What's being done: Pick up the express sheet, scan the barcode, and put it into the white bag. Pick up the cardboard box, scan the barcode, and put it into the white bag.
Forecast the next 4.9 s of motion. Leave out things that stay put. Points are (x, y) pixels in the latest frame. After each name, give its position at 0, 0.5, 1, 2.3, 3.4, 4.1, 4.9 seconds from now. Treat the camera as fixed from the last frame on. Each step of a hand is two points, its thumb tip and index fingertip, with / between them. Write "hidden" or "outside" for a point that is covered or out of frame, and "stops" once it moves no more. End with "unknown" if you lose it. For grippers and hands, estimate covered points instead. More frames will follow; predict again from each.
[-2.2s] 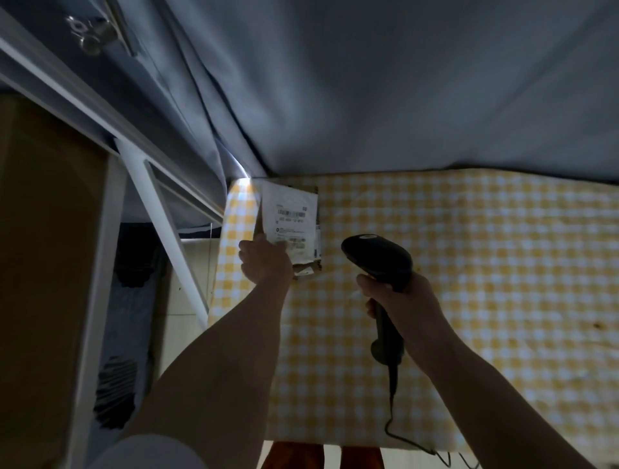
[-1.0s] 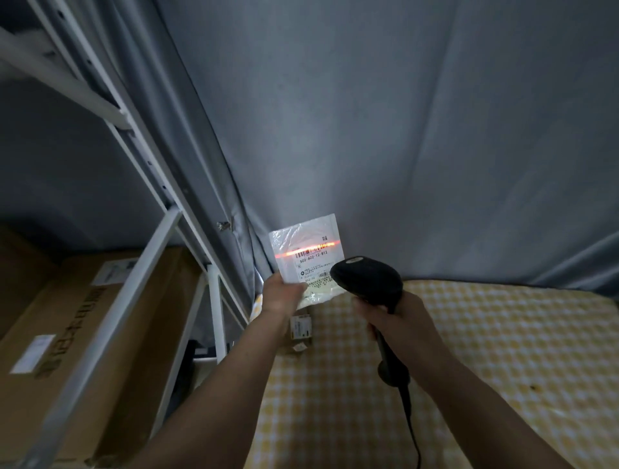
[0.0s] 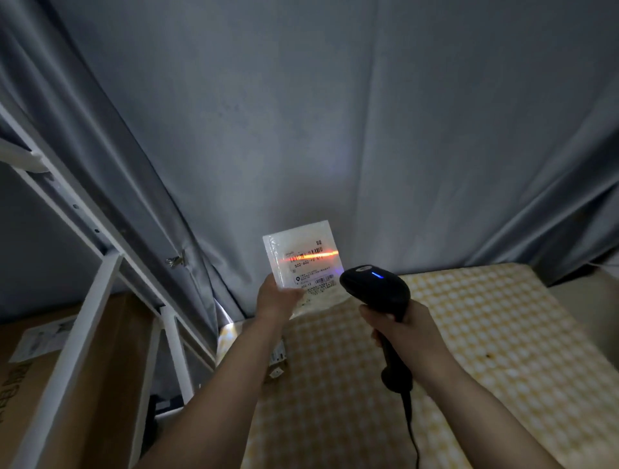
black barcode scanner: (382, 298) (488, 337) outside outside outside outside (362, 379)
white express envelope: (305, 266) (392, 286) outside outside outside hidden hidden
left hand: (301, 294)/(297, 277) (371, 308)/(367, 293) outside/(615, 355) outside outside outside/(467, 463) (307, 422)/(279, 409)
right hand: (361, 311)/(366, 314) (457, 342)/(460, 347) outside outside outside outside (351, 401)/(354, 405)

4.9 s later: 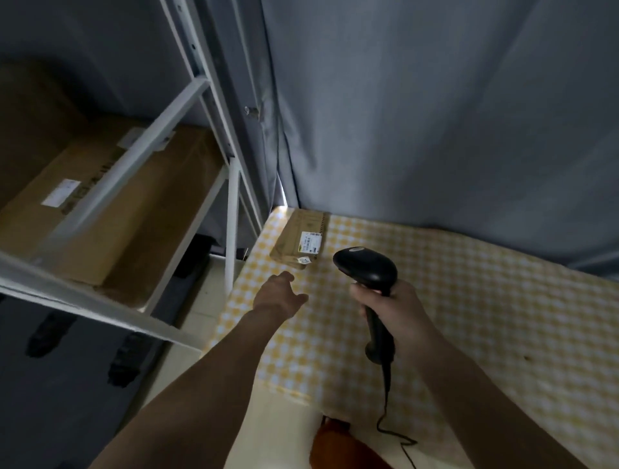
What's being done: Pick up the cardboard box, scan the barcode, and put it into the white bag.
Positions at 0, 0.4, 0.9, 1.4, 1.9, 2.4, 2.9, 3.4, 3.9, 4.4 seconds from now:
black barcode scanner: (371, 276) (340, 241) (333, 246) (334, 236) (346, 175) (355, 150) (351, 146) (395, 165) (567, 319) hidden
cardboard box with striped edge and white label: (303, 237) (303, 237) (306, 233) (326, 219) (348, 147) (353, 110) (356, 109) (371, 122) (490, 230) outside
left hand: (308, 295)/(291, 276) (310, 266)/(279, 249) (319, 253)/(278, 240) (312, 243)/(292, 206) (313, 181)/(301, 108) (303, 144)/(298, 54) (308, 142)/(303, 51) (339, 164)/(316, 109) (446, 272)/(434, 203) outside
right hand: (351, 288)/(352, 292) (324, 249)/(326, 253) (319, 251)/(321, 252) (319, 243)/(321, 245) (323, 186)/(326, 192) (327, 163)/(331, 169) (325, 159)/(328, 151) (362, 169)/(367, 186) (514, 297)/(517, 306) outside

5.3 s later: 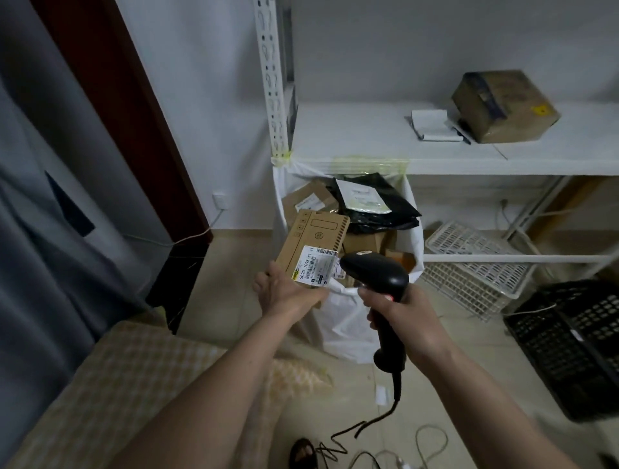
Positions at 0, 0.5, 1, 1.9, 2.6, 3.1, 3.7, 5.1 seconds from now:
black barcode scanner: (381, 282) (378, 218) (406, 195) (203, 295) hidden hidden hidden hidden
cardboard box with striped edge and white label: (312, 249) (339, 189) (364, 181) hidden hidden hidden hidden hidden
left hand: (321, 297)/(282, 270) (350, 210)/(317, 191) (374, 204)/(349, 193) (162, 369)/(149, 367) unknown
right hand: (360, 292)/(362, 288) (361, 226)/(364, 232) (390, 202)/(391, 201) (196, 321)/(214, 323) unknown

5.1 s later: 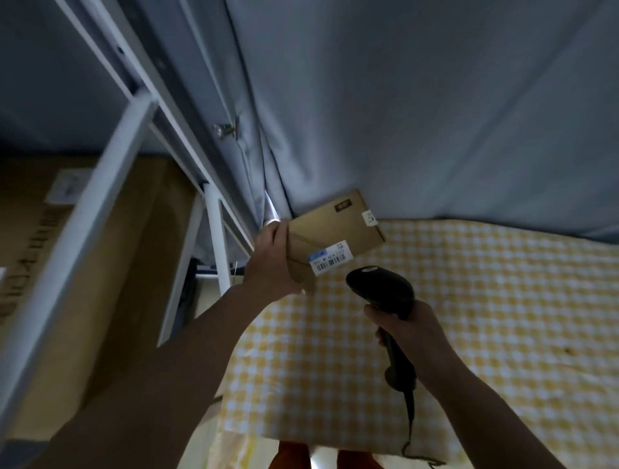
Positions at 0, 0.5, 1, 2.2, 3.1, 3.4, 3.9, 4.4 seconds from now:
black barcode scanner: (387, 297) (452, 257) (495, 269) outside hidden hidden hidden hidden
cardboard box with blue and white label: (332, 237) (363, 129) (371, 111) (607, 285) hidden hidden hidden hidden
left hand: (310, 290)/(284, 219) (299, 204)/(286, 71) (305, 193)/(284, 37) (528, 342)/(500, 216) outside unknown
right hand: (366, 312)/(369, 312) (415, 282)/(421, 291) (439, 290)/(446, 295) outside unknown

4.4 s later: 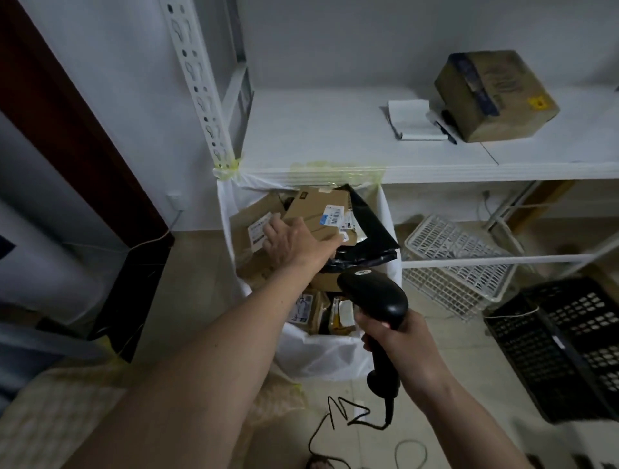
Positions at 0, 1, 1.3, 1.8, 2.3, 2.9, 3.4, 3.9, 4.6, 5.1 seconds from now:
black barcode scanner: (379, 301) (127, 447) outside hidden hidden hidden hidden hidden hidden hidden
left hand: (342, 232)/(301, 220) outside outside unknown
right hand: (355, 316)/(358, 319) outside outside unknown

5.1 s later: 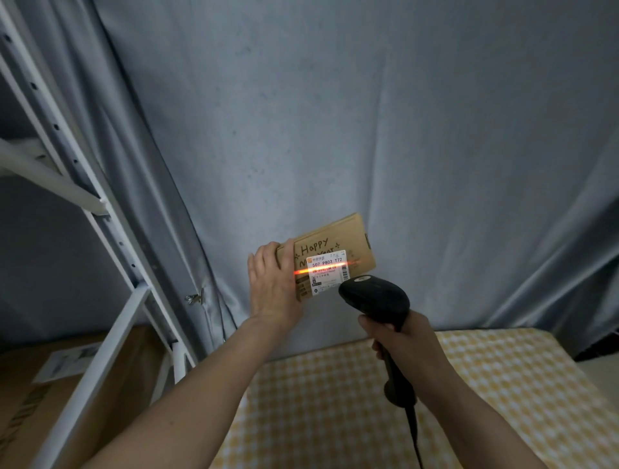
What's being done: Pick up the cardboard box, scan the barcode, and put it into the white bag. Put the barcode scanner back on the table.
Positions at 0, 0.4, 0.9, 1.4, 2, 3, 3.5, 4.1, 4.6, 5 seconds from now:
black barcode scanner: (381, 307) (380, 310) (455, 378) outside hidden hidden hidden hidden outside outside
cardboard box with Happy lettering: (330, 254) (332, 256) (405, 314) outside outside outside outside outside outside outside
left hand: (304, 301)/(288, 243) (309, 301)/(289, 244) (387, 362)/(365, 302) outside outside outside outside outside outside outside
right hand: (360, 319)/(363, 323) (360, 322)/(361, 319) (424, 383)/(429, 387) outside outside outside unknown

